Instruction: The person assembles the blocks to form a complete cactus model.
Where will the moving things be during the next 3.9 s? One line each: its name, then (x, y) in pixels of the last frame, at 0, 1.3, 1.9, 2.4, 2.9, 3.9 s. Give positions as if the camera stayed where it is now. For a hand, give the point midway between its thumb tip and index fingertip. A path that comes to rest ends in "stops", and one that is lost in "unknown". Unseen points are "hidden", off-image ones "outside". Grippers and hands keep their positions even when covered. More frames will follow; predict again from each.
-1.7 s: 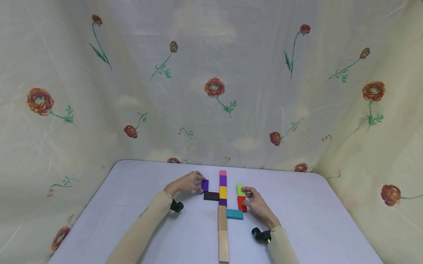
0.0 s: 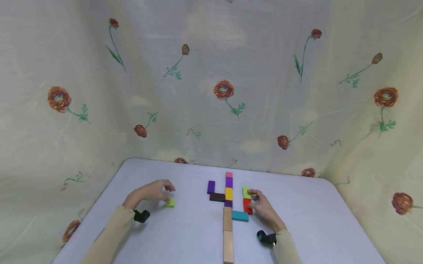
small lime green block: (171, 203) (181, 194) (195, 183) (202, 177) (210, 176) (213, 178)
left hand: (180, 191) (186, 190) (199, 179) (206, 174) (213, 173) (216, 174)

